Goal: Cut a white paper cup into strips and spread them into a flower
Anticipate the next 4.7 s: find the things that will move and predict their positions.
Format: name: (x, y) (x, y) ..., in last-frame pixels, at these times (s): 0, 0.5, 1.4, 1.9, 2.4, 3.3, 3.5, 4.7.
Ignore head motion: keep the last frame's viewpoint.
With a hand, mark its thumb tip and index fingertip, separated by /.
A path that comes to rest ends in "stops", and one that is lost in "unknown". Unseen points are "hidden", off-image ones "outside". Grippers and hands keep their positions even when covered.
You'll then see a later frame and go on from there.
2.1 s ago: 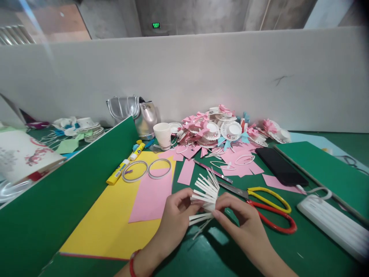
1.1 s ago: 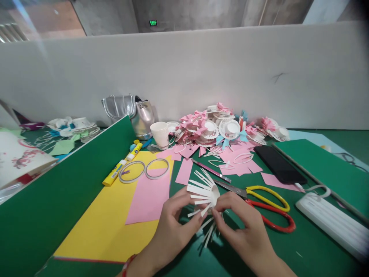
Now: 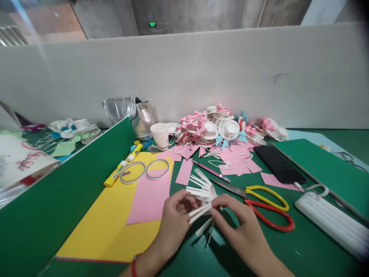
white paper cup cut into strips: (208, 200) (212, 196) (213, 194) (214, 190) (213, 192) (213, 196) (213, 196) (218, 196)
left hand: (211, 213)/(195, 209) (200, 204)/(194, 188) (210, 202)/(213, 197) (210, 208)/(206, 191) (209, 204)/(208, 195) (212, 208)/(206, 201) (211, 211)/(205, 203) (217, 228)/(211, 205)
right hand: (214, 207)/(212, 213) (219, 205)/(219, 213) (219, 209)/(213, 206) (224, 207)/(213, 204) (221, 208)/(211, 206) (213, 211)/(207, 212) (213, 212)/(206, 211) (218, 208)/(215, 216)

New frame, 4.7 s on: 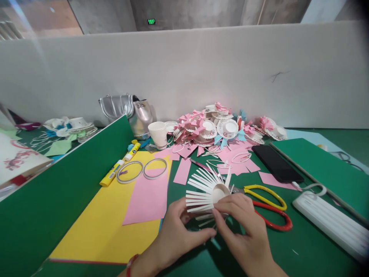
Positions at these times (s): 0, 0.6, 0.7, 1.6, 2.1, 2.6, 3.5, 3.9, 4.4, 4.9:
white paper cup cut into strips: (216, 196) (211, 197) (208, 200) (199, 192) (204, 191) (202, 189) (188, 181) stops
scissors with red and yellow handles: (255, 199) (255, 199) (255, 199) (255, 199) (255, 199) (249, 198) (252, 216) stops
left hand: (214, 228)/(209, 204) (204, 202)/(201, 199) (199, 197)/(198, 197) (196, 198)/(200, 179) (201, 201)/(209, 179) (197, 197)/(209, 178) (184, 187)/(193, 173) (184, 188)/(193, 174) stops
right hand: (216, 208)/(213, 216) (212, 212)/(209, 218) (214, 209)/(211, 217) (229, 202)/(218, 188) (224, 202)/(217, 206) (257, 202)/(239, 184) (246, 231)/(265, 229) (241, 228)/(250, 235) (238, 230)/(249, 233) (240, 230)/(254, 232)

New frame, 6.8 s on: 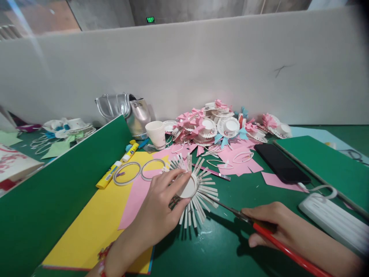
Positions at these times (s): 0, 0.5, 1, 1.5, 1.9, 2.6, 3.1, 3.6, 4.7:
white paper cup cut into strips: (189, 186) (188, 187) (189, 189) (203, 207) (212, 198) (212, 201) (208, 194) (197, 187) (186, 178)
scissors with red and yellow handles: (252, 222) (251, 223) (249, 196) (257, 199) (257, 199) (257, 199) (257, 199) (248, 197) (266, 217)
left hand: (185, 194)/(192, 175) (183, 193)/(192, 175) (189, 196)/(189, 180) (211, 221)/(205, 197) (212, 223)/(209, 200) (211, 211)/(210, 202) (193, 190)/(199, 191) (194, 191)/(194, 189) (181, 182)/(180, 175)
right hand: (239, 242)/(255, 246) (240, 242)/(251, 242) (250, 196)/(240, 183) (211, 215)/(211, 226) (222, 211)/(221, 222) (218, 209)/(215, 214) (226, 201)/(218, 207) (241, 183)/(230, 181) (276, 239)/(242, 217)

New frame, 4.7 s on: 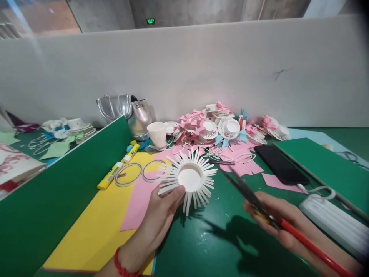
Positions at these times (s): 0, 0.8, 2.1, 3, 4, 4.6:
white paper cup cut into strips: (190, 179) (187, 178) (189, 177) (182, 172) (188, 177) (188, 178)
scissors with red and yellow handles: (270, 217) (258, 222) (253, 222) (254, 222) (252, 221) (250, 220)
left hand: (185, 183)/(183, 176) (182, 180)/(183, 175) (185, 186)/(179, 180) (178, 176)/(177, 170) (184, 183)/(179, 177) (183, 183)/(180, 176)
right hand: (281, 238)/(245, 217) (247, 238)/(242, 229) (239, 237)/(255, 241) (250, 238)/(247, 233) (247, 242)/(243, 232) (246, 240)/(250, 238)

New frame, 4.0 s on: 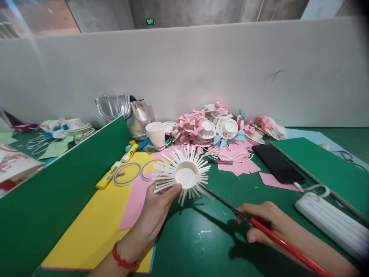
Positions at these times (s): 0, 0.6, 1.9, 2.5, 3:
white paper cup cut into strips: (186, 176) (185, 177) (212, 203) (224, 208) (225, 213)
scissors with red and yellow handles: (248, 219) (246, 218) (269, 198) stops
left hand: (181, 182)/(177, 176) (181, 182)/(178, 176) (213, 213)/(211, 197) (207, 217)/(204, 209) (207, 221)/(205, 213)
right hand: (242, 239)/(239, 230) (241, 237)/(246, 236) (224, 201)/(218, 189) (234, 200)/(226, 178) (233, 203)/(228, 180)

